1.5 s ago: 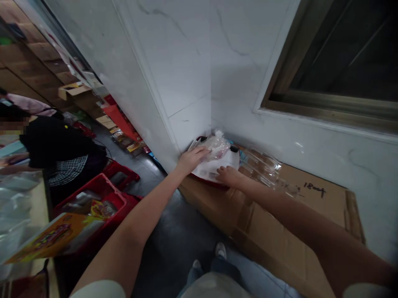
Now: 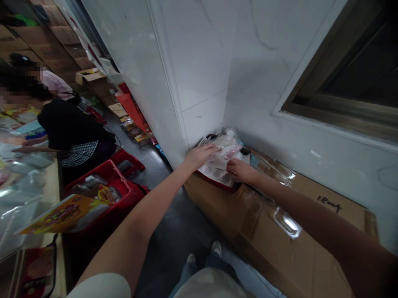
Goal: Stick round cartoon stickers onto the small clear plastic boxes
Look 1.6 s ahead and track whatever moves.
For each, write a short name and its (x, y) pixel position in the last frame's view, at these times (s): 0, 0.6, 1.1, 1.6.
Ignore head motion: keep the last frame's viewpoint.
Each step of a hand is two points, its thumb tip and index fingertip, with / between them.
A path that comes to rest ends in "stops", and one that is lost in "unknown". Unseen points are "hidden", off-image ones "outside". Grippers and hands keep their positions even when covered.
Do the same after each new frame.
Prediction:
cartoon burger sticker sheet: (218, 170) (218, 170) (220, 173) (214, 160)
right hand: (229, 174)/(228, 174) (227, 181)/(227, 181) (230, 166)/(229, 167) (269, 130)/(260, 127)

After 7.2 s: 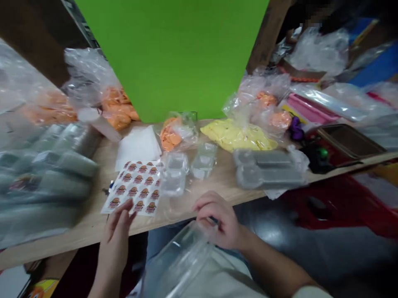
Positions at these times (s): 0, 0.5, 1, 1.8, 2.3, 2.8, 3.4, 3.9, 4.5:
single clear hinged plastic box: (183, 257) (172, 229) (179, 207) (198, 231) (202, 217) (198, 216) (150, 183) (148, 185) (148, 186)
right hand: (204, 224)/(201, 226) (186, 218)/(185, 222) (189, 197)/(188, 193) (196, 190)/(192, 195) (209, 185)/(208, 172) (207, 196)/(204, 182) (217, 160)/(226, 151) (216, 164)/(218, 157) (215, 165)/(220, 155)

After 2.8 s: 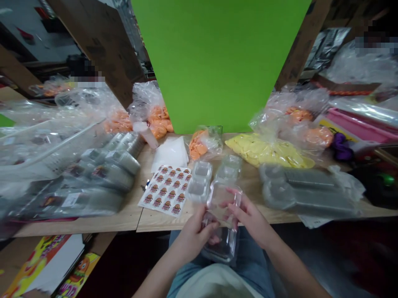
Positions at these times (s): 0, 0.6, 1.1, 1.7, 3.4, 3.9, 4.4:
single clear hinged plastic box: (222, 222) (180, 184) (177, 186) (177, 187) hidden hidden hidden
left hand: (216, 225)/(217, 210) (180, 180)/(176, 171) (173, 186)/(166, 178) (174, 188)/(168, 180) (196, 179)/(196, 169) (180, 189)/(180, 183) (196, 190)/(195, 182)
right hand: (232, 203)/(228, 189) (241, 171)/(251, 163) (240, 175)/(242, 168) (239, 175)/(245, 167) unknown

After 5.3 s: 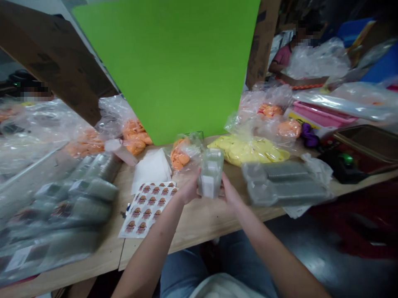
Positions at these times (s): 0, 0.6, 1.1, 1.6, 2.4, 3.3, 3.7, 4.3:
cartoon burger sticker sheet: (147, 210) (147, 210) (147, 210) (147, 210) (147, 210) (174, 225) (173, 217) (161, 206)
partly used sticker sheets: (297, 211) (296, 209) (317, 211) (339, 233) (204, 231) (178, 258) (170, 234) (159, 203)
left hand: (197, 165)/(203, 167) (288, 217)/(299, 209) (295, 203)/(306, 196) (274, 211)/(295, 220) (161, 232)/(159, 221) (154, 216)/(152, 215) unknown
right hand: (222, 170)/(215, 171) (297, 207)/(294, 212) (316, 219)/(313, 215) (352, 267)/(353, 269) (213, 233)/(214, 227) (193, 221)/(190, 218) (182, 216)/(181, 209) (179, 203)/(177, 195)

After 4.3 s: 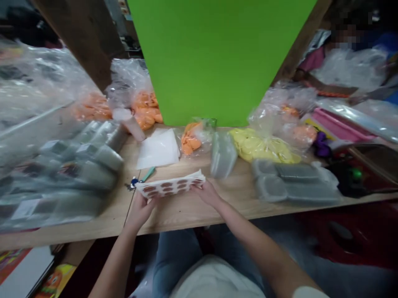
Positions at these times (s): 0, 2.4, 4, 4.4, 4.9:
cartoon burger sticker sheet: (170, 186) (159, 203) stops
short stack of clear plastic boxes: (223, 159) (204, 187) (206, 200) (204, 190) (199, 192)
left hand: (161, 196)/(156, 185) (201, 187)/(201, 184) (203, 222)/(192, 206) (166, 227)/(159, 217) (124, 241)/(122, 243)
right hand: (191, 186)/(189, 179) (203, 221)/(193, 212) unknown

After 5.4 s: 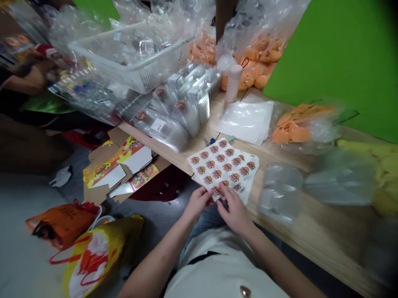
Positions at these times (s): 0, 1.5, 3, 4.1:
cartoon burger sticker sheet: (224, 167) (223, 172) (225, 168) (236, 172)
short stack of clear plastic boxes: (280, 192) (280, 192) (280, 192) (290, 193)
round cartoon burger sticker: (216, 193) (213, 196) (226, 186) (286, 201)
left hand: (216, 190)/(215, 193) (211, 197)/(211, 194) (207, 197)/(208, 197) (276, 217)/(279, 183)
right hand: (220, 201)/(216, 185) (219, 198)/(214, 196) (229, 186)/(222, 182) (297, 200)/(294, 183)

